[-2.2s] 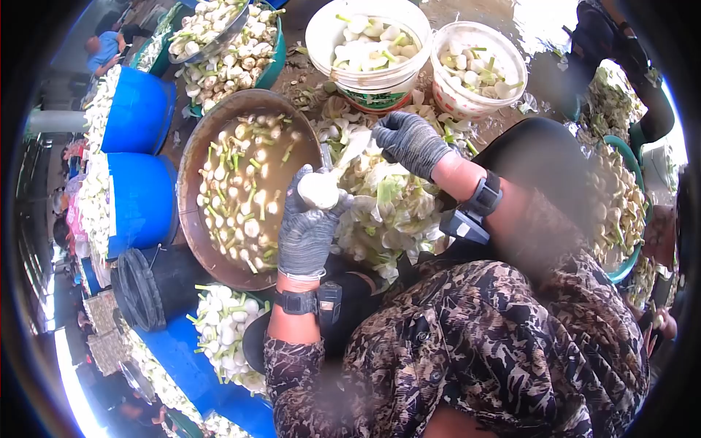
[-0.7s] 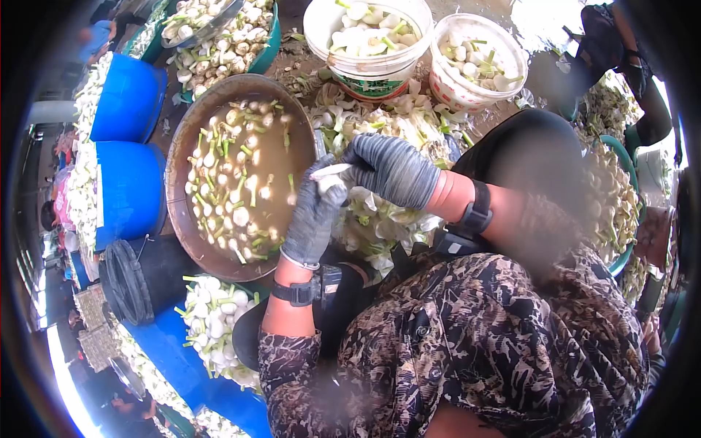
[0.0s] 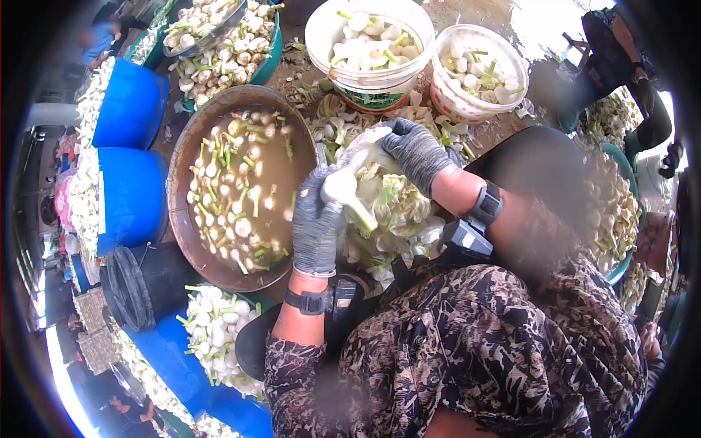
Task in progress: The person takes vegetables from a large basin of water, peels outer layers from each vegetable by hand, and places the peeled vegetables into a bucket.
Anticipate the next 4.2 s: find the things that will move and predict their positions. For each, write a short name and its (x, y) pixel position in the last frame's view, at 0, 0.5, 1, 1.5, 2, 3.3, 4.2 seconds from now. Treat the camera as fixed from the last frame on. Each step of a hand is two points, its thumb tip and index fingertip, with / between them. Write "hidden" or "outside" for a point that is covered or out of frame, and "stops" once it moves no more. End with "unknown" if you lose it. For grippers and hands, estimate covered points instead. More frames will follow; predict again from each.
white garlic bulb with green stem: (341, 187) (320, 68) hidden hidden hidden hidden hidden
white garlic bulb with green stem: hidden hidden hidden (294, 197) (329, 183) (325, 182) (331, 200)
left hand: (339, 200)/(324, 168) (299, 83)/(311, 78) (278, 195)/(279, 193) (294, 188)/(294, 187) (331, 191)/(325, 172) (331, 191)/(321, 169) (344, 206)/(337, 178)
right hand: (376, 137)/(373, 139) (381, 219)/(382, 207) (376, 215)/(378, 204) (353, 202)/(344, 175) (348, 189)/(343, 166) (349, 175)/(354, 169) (352, 193)/(353, 183)

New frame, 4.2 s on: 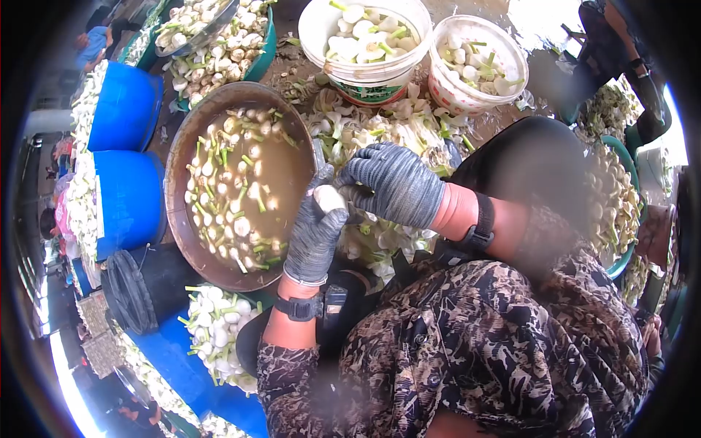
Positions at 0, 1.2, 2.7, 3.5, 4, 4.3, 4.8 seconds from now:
white garlic bulb with green stem: hidden hidden hidden (290, 164) (324, 193) (319, 207) (321, 199)
left hand: (342, 205)/(334, 175) (341, 213)/(318, 171) (256, 158)/(258, 155) (288, 171)/(286, 155) (334, 201)/(313, 181) (329, 215)/(306, 195) (316, 212)/(310, 182)
right hand: (350, 192)/(351, 181) (342, 197)/(348, 196) (311, 209)/(321, 204) (318, 167)/(320, 164) (337, 177)/(340, 170) (330, 189)/(335, 184) (349, 127)/(354, 123)

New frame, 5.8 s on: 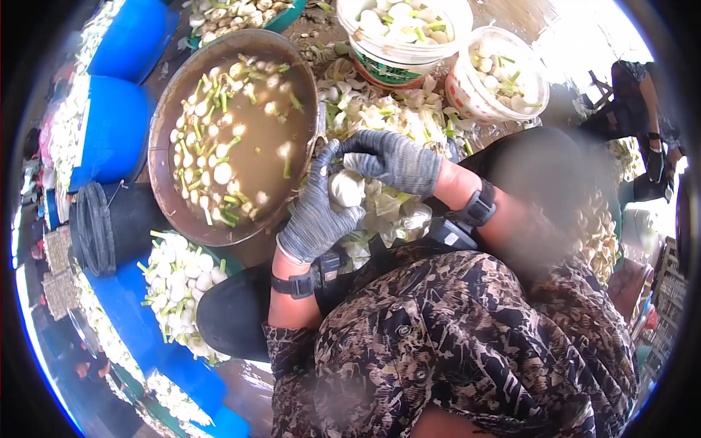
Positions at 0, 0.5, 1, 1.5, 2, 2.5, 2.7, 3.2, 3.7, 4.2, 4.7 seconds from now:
white garlic bulb with green stem: (347, 188) (348, 200) (326, 167) (331, 155) (329, 145) (327, 141) (338, 136) hidden hidden hidden hidden
white garlic bulb with green stem: (286, 152) (286, 152) (286, 152) (286, 152) (286, 152) (286, 152) (286, 152) (286, 138) (286, 130) (286, 124) (353, 125)
left hand: (358, 209)/(337, 142) (361, 214)/(333, 150) (339, 178)/(324, 154) (325, 160)/(326, 137) (342, 160)/(324, 133) (324, 147)/(323, 126) (328, 142)/(336, 128) (331, 10)/(332, 7) (282, 144)/(282, 157) (292, 143)/(280, 127) (336, 157)/(309, 131)
right hand: (347, 167)/(350, 161) (338, 173)/(342, 165) (340, 169)/(346, 161) (377, 121)/(387, 91) (347, 148)/(346, 135) (355, 137)/(354, 94) (353, 133)/(353, 118) (364, 159)/(373, 162) (359, 180)/(366, 173) (349, 152)/(352, 143) (350, 132)/(356, 130)

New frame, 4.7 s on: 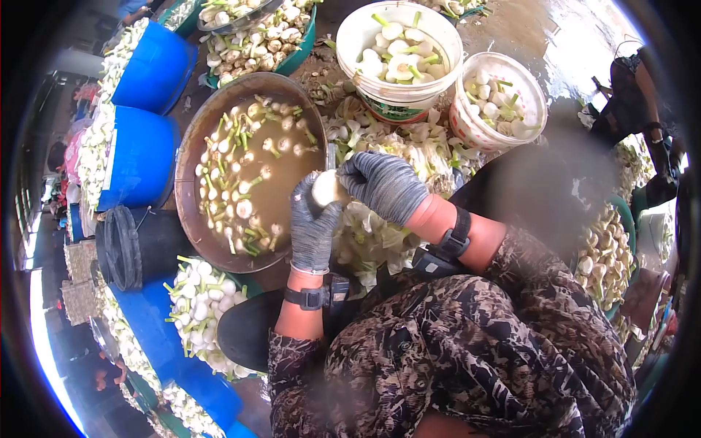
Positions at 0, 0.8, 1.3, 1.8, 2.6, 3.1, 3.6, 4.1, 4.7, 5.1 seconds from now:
white garlic bulb with green stem: (326, 188) (312, 201) (323, 203) (330, 207) (334, 196) (349, 187) (363, 160) (344, 35) hidden hidden
large white garlic bulb with green stem: (244, 208) (244, 208) (244, 208) (244, 208) (244, 208) (244, 208) (244, 208) (244, 208) (263, 191) (276, 179)
left hand: (337, 200)/(314, 177) (293, 204)/(307, 178) (320, 202)/(339, 179) (344, 220)/(326, 180) (336, 204)/(336, 185) (359, 202)/(360, 184) (342, 161)/(360, 151) (318, 31)/(348, 28) (251, 200)/(240, 204) (288, 187)/(271, 175)
right hand: (347, 178)/(353, 175) (347, 157)/(345, 140) (336, 193)/(341, 186) (334, 188)/(338, 185) (343, 180)/(351, 179) (364, 153)/(369, 158) (378, 129)/(384, 133) (375, 182)/(382, 177) (355, 198)/(368, 192) (345, 189)/(360, 187)

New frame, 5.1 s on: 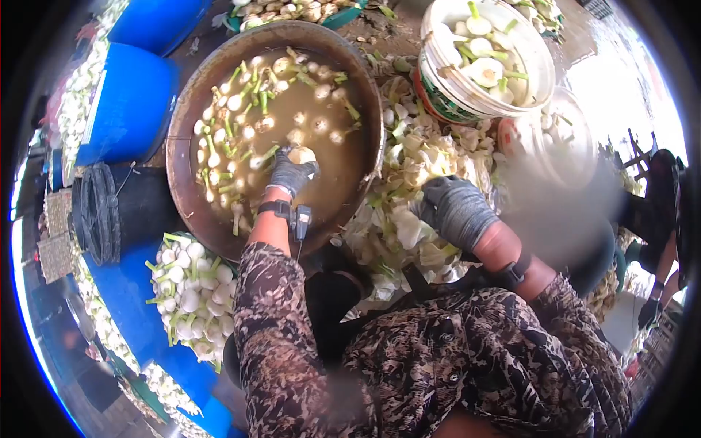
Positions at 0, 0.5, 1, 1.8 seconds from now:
large white garlic bulb with green stem: (301, 157) (415, 189) (448, 224) (416, 219)
left hand: (314, 168)/(292, 149) (414, 200)/(394, 154) (437, 229)/(432, 186) (424, 226)/(395, 177)
right hand: (416, 207)/(428, 204) (451, 184)/(450, 175) (460, 199)/(463, 191) (468, 151)/(469, 148)

